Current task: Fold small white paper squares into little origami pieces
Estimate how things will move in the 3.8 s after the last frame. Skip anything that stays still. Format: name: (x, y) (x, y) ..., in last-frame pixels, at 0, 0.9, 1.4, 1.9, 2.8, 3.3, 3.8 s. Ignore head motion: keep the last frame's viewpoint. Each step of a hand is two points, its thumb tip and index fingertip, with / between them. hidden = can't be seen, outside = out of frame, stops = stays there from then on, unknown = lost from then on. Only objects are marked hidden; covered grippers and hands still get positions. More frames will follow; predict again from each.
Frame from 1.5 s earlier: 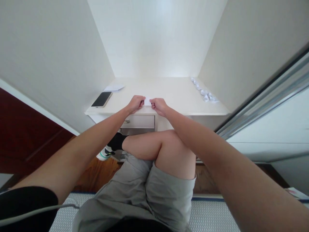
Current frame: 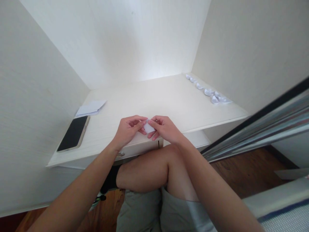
left hand: (149, 122)/(148, 120) (147, 128)/(144, 127) (145, 121)/(139, 118) (143, 123)/(141, 120) (138, 124)/(142, 123) (138, 128)/(143, 124) (137, 130)/(144, 124)
right hand: (145, 119)/(148, 125) (145, 128)/(148, 128) (146, 118)/(147, 124) (147, 128)/(143, 125) stops

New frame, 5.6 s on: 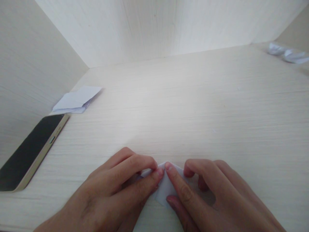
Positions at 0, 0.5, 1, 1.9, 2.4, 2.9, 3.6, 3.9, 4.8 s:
small folded white paper: (163, 182) (163, 183) (166, 182) (160, 199) (160, 194) (157, 203) (167, 182) (167, 183) (162, 182)
left hand: (141, 187)/(167, 178) (141, 188)/(165, 179) (148, 189)/(168, 175) (144, 228)/(154, 180) outside/(155, 191) outside/(165, 210) outside/(162, 186) (149, 223)/(160, 184) (146, 212)/(158, 181)
right hand: (176, 184)/(168, 172) (176, 183)/(170, 172) (180, 188)/(172, 174) (173, 194)/(166, 161) (172, 178)/(177, 155) (158, 178)/(173, 152) (171, 165)/(180, 146) (172, 160)/(172, 152) (171, 171)/(166, 173)

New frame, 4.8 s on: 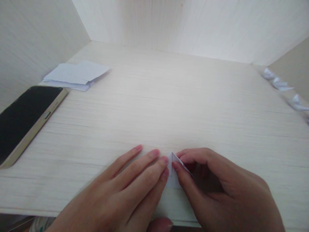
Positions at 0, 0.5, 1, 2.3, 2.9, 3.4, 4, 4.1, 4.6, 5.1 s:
small folded white paper: (173, 171) (174, 170) (173, 172) (173, 173) (174, 173) (174, 174) (176, 182) (176, 187) (176, 197) (180, 196)
left hand: (154, 196)/(170, 170) (161, 201)/(171, 171) (161, 200)/(171, 171) unknown
right hand: (182, 162)/(177, 164) (182, 151)/(183, 158) (184, 157)/(179, 158) (188, 184)/(169, 175) (191, 180)/(171, 173) (192, 186)/(173, 176) (192, 188)/(173, 171) (192, 193)/(174, 174) (206, 225)/(183, 189) outside/(192, 194)

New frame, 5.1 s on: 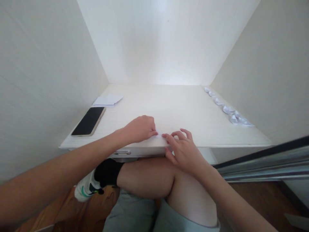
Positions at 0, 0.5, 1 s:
small folded white paper: (158, 139) (157, 137) (165, 156)
left hand: (157, 132)/(154, 133) (162, 129)/(158, 126) (168, 157)/(160, 151)
right hand: (167, 147)/(163, 137) (166, 148)/(165, 137) (172, 162)/(172, 155)

